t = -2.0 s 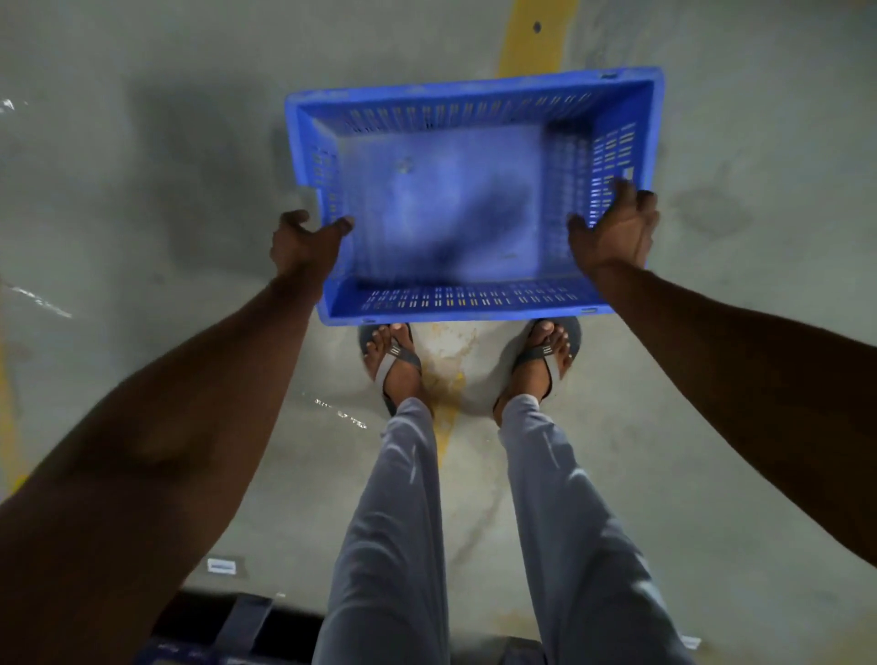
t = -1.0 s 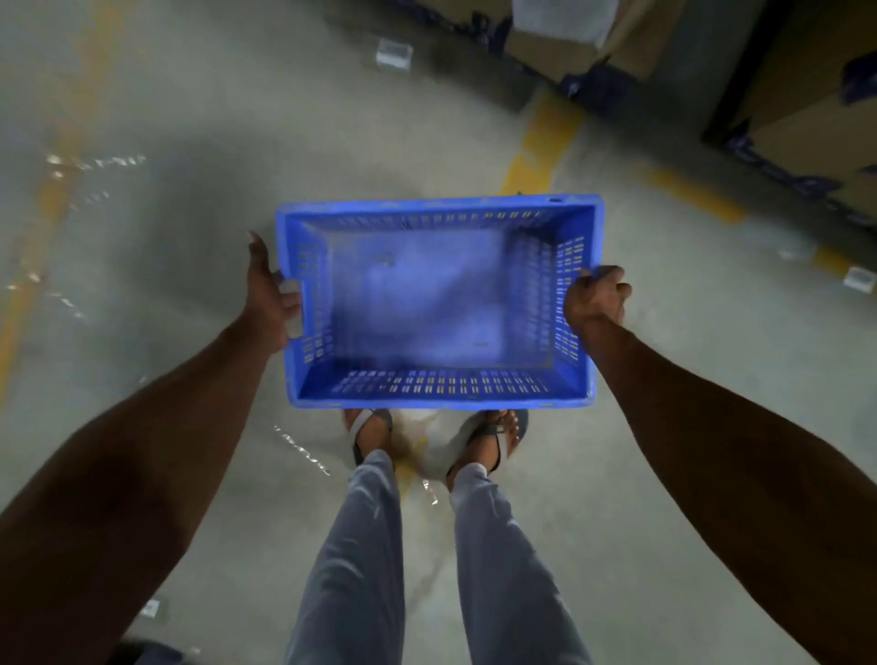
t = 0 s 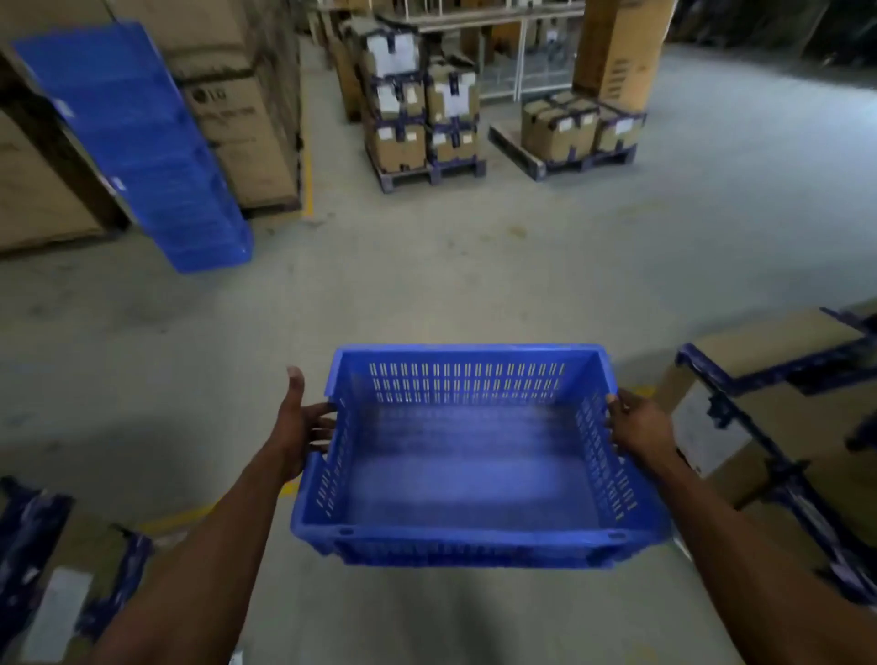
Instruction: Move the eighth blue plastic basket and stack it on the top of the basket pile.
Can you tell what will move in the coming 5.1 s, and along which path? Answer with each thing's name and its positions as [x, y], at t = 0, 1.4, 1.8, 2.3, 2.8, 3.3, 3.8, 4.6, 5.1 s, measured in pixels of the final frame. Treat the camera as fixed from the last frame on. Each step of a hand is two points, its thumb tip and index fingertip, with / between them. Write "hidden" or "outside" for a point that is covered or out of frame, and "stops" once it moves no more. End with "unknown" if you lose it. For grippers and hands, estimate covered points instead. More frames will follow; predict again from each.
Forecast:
blue plastic basket: [474, 454] [167, 155] [130, 125] [62, 65] [28, 4] outside [49, 3] outside outside
left hand: [297, 364]/[346, 410] [10, 120]/[43, 139] [21, 103]/[17, 108] outside outside outside outside outside outside
right hand: [610, 393]/[611, 411] [236, 104]/[235, 104] [191, 80]/[186, 81] [118, 27]/[112, 23] outside outside outside outside outside

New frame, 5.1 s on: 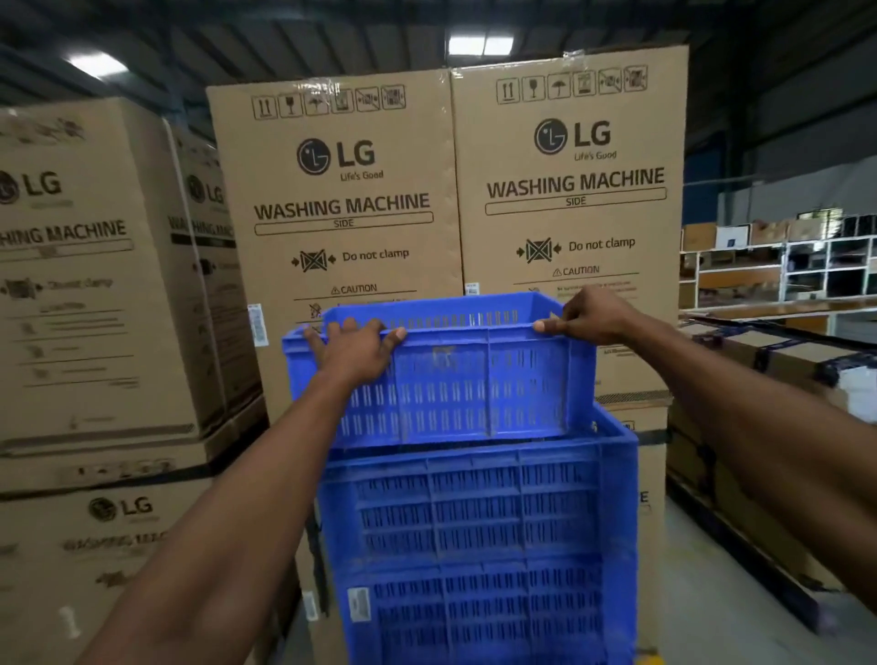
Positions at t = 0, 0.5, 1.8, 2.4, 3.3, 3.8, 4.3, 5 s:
blue plastic basket: [444, 373] [463, 370] [455, 382] [417, 390] [448, 378] [468, 371] [488, 375] [460, 385]
left hand: [400, 332]/[377, 335] [415, 325]/[396, 335] [463, 319]/[421, 339] [385, 334]/[351, 354] [430, 341]/[411, 333] [442, 335]/[420, 326] [488, 347]/[463, 331] [474, 344]/[422, 346]
right hand: [531, 325]/[579, 342] [557, 305]/[589, 324] [577, 306]/[585, 311] [486, 361]/[533, 335] [549, 348]/[564, 325] [564, 342]/[576, 314] [596, 340]/[611, 326] [567, 343]/[578, 320]

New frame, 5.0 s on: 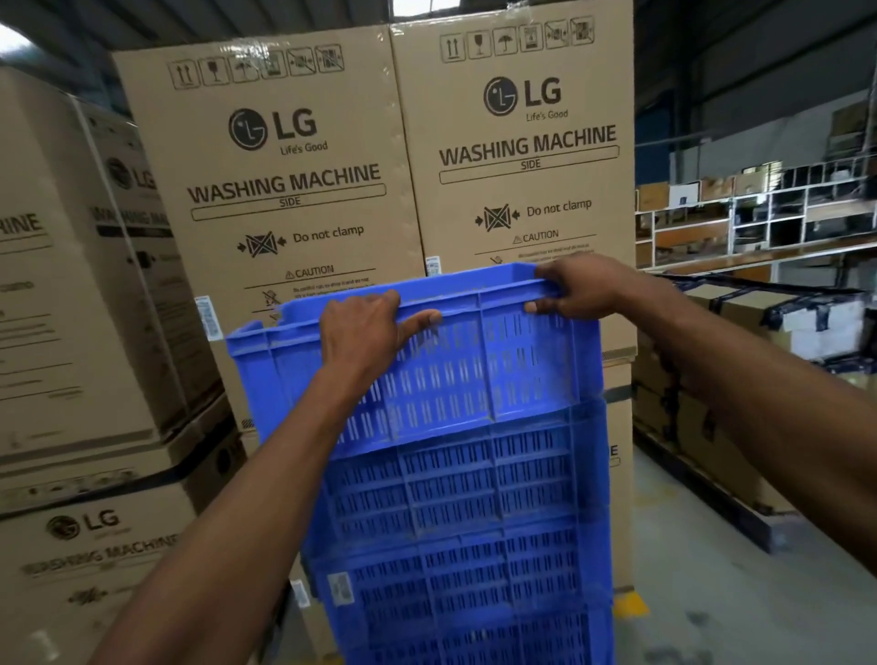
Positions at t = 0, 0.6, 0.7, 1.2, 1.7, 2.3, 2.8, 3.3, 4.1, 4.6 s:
blue plastic basket: [422, 361] [440, 356] [431, 358] [425, 359] [432, 359] [436, 356] [424, 360] [427, 359] [426, 361] [439, 360]
left hand: [432, 317]/[379, 324] [452, 316]/[396, 321] [449, 317]/[396, 322] [437, 317]/[380, 324] [445, 317]/[385, 320] [450, 318]/[391, 325] [439, 314]/[379, 326] [443, 311]/[393, 314] [416, 334]/[390, 303] [434, 357]/[397, 295]
right hand: [526, 308]/[537, 285] [543, 301]/[552, 280] [540, 301]/[550, 281] [536, 308]/[542, 288] [543, 304]/[553, 286] [542, 308]/[552, 290] [523, 311]/[547, 297] [513, 311]/[537, 280] [512, 341]/[538, 271] [526, 363]/[543, 278]

